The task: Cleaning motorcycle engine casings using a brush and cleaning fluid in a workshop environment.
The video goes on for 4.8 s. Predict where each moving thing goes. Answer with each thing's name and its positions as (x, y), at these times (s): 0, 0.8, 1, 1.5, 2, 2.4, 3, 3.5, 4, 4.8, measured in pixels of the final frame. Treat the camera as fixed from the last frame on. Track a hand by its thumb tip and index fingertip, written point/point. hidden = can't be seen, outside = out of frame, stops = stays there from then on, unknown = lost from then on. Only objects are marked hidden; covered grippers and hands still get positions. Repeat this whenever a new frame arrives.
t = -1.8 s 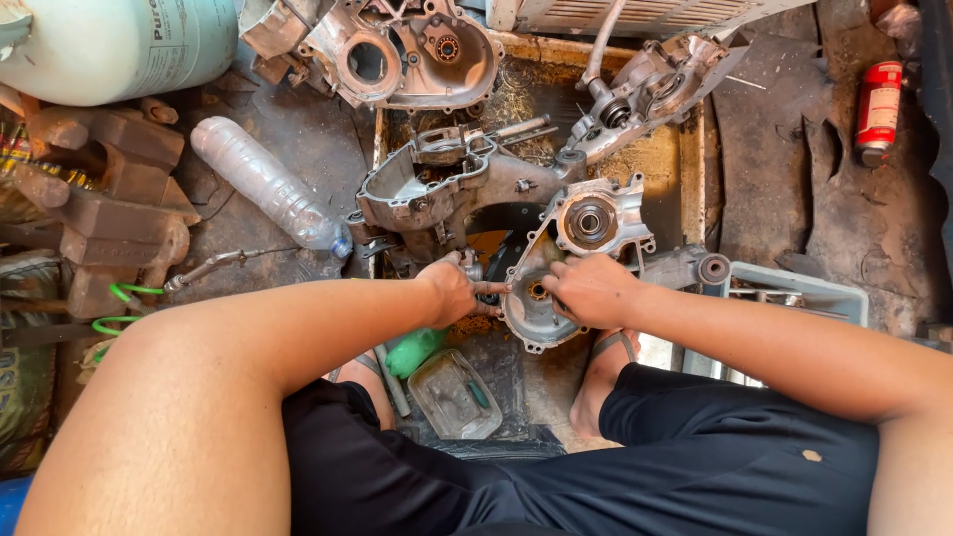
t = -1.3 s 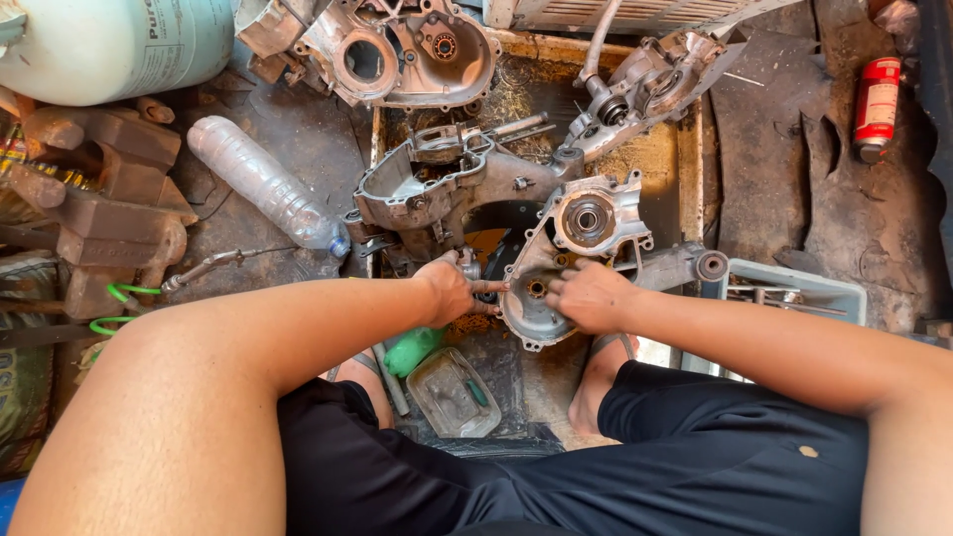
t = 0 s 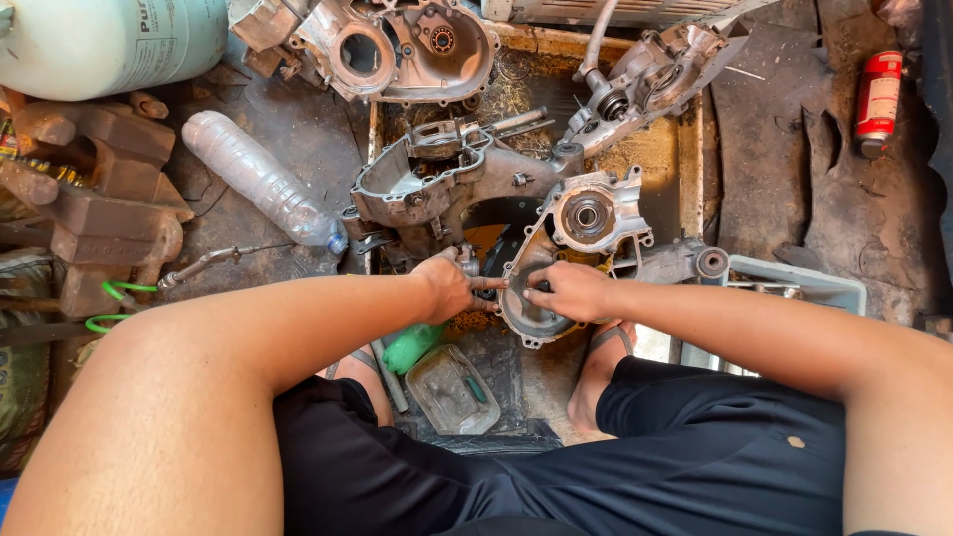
small dark-handled cleaning brush: (541, 286) (547, 286) (549, 294) (547, 304) (543, 300) (546, 307) (538, 295) (548, 298) (549, 304) (551, 267)
left hand: (447, 306)/(490, 306) (448, 305)/(489, 307) (447, 305)/(487, 308) (446, 306)/(485, 307) (447, 304)/(476, 308) (447, 304)/(479, 306) (449, 305)/(481, 308) (449, 305)/(474, 309) (447, 307)/(470, 309) (448, 305)/(494, 307)
right hand: (528, 293)/(533, 296) (538, 295)/(538, 302) (540, 298)/(540, 300) (540, 307)/(545, 310) (543, 307)/(549, 301) (540, 311)/(543, 305) (545, 308)/(548, 302) (550, 312)/(556, 306) (543, 311)/(550, 306) (531, 266)/(541, 271)

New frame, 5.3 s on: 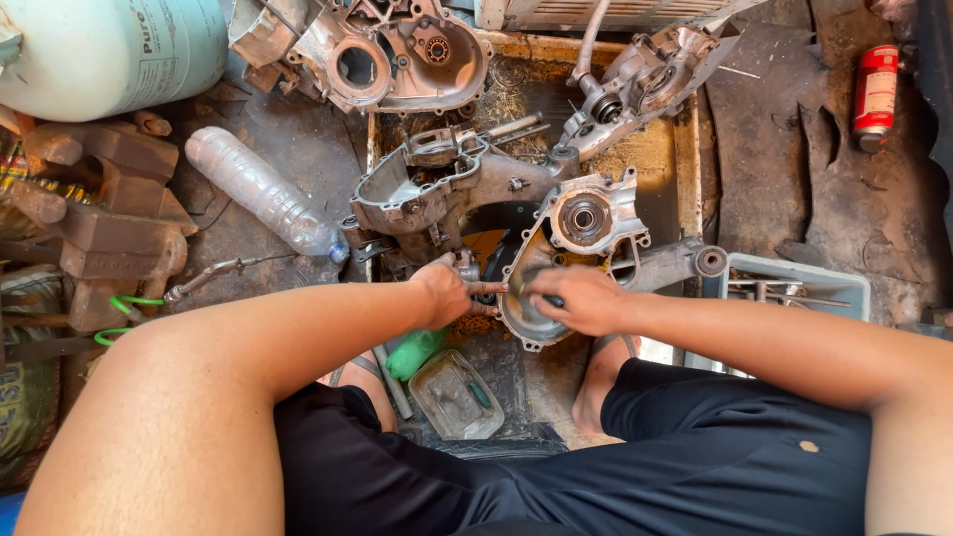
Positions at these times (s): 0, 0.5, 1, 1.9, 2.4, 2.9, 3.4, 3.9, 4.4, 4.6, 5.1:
left hand: (448, 312)/(486, 312) (448, 310)/(494, 309) (450, 313)/(476, 312) (449, 310)/(486, 311) (450, 308)/(478, 311) (448, 309)/(489, 309) (451, 308)/(474, 311) (449, 308)/(478, 309) (447, 309)/(486, 310) (447, 308)/(491, 310) (449, 311)/(462, 311)
right hand: (533, 299)/(532, 300) (538, 288)/(534, 293) (535, 292)/(544, 289) (534, 292)/(534, 298) (534, 312)/(533, 313) (530, 297)/(534, 300) (535, 292)/(528, 294) (532, 282)/(531, 291) (548, 307)/(556, 302) stops

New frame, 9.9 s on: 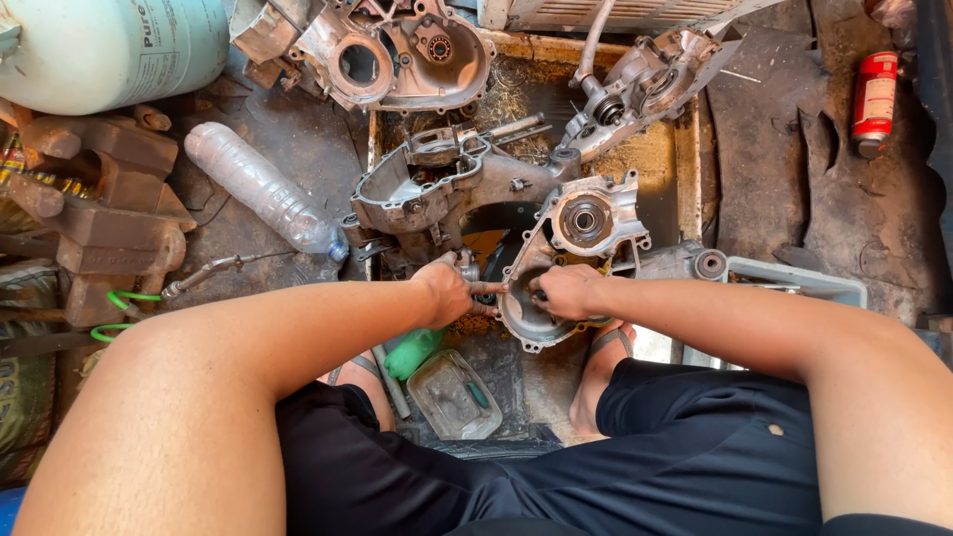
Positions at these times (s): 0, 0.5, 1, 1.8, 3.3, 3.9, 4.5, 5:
small dark-handled cleaning brush: (539, 295) (542, 297) (542, 296) (546, 283) (536, 297) (556, 301) (551, 278) (543, 294)
right hand: (534, 299)/(540, 300) (535, 304)/(541, 304) (534, 300)/(538, 297) (536, 297)/(538, 296) (546, 322)/(539, 306) (555, 310)/(555, 297) (557, 299)/(550, 280) (560, 319)/(541, 314)

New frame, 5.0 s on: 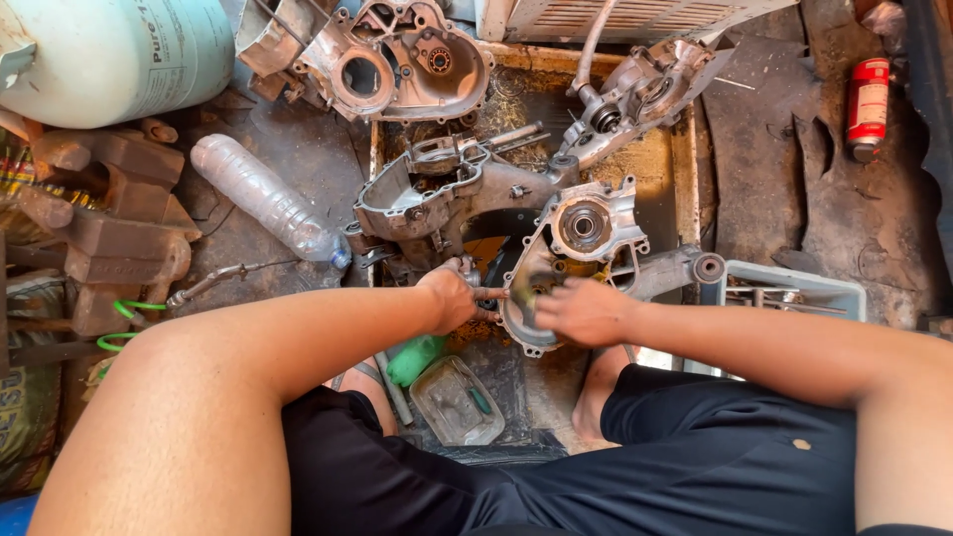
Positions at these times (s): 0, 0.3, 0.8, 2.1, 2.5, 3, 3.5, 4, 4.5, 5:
small dark-handled cleaning brush: (545, 299) (552, 279) (563, 303) (554, 300) (547, 309) (549, 310) (549, 316) (549, 300) (537, 309) (554, 298)
right hand: (562, 324)/(544, 320) (560, 312)/(549, 297) (557, 310)/(555, 300) (548, 304)/(548, 301) (545, 318)/(551, 308) (546, 321)/(554, 315) (545, 320)/(550, 321) (536, 301)/(536, 305) (526, 314)/(524, 315) (541, 302)/(537, 303)

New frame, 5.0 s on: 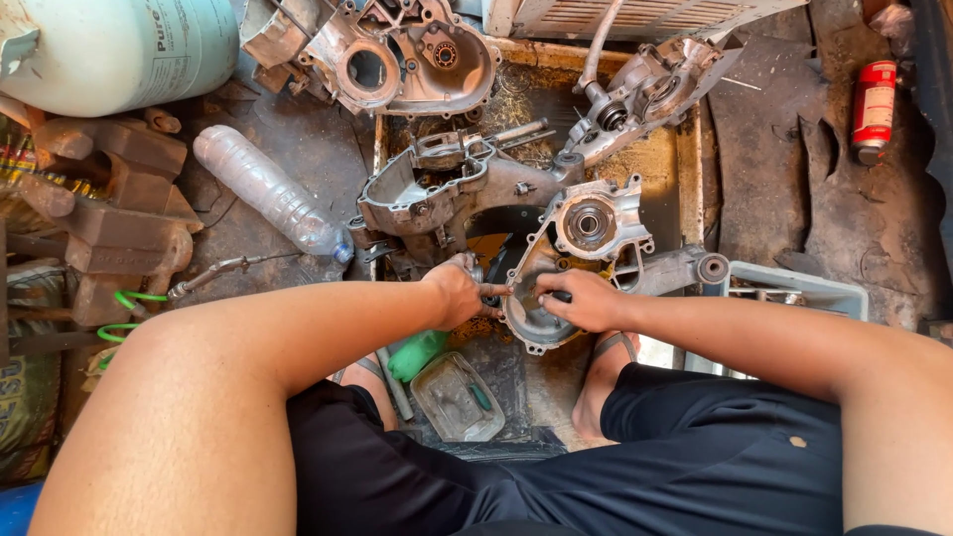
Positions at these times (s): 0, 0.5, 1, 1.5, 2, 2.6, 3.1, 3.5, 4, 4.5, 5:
right hand: (542, 299)/(538, 300) (546, 313)/(551, 309) (548, 310)/(554, 309) (555, 313)/(562, 307) (557, 317)/(562, 311) (553, 315)/(555, 309) (552, 318)/(553, 309) (558, 312)/(556, 308) (534, 306)/(540, 303) (549, 302)/(562, 298) (556, 298)/(566, 298)

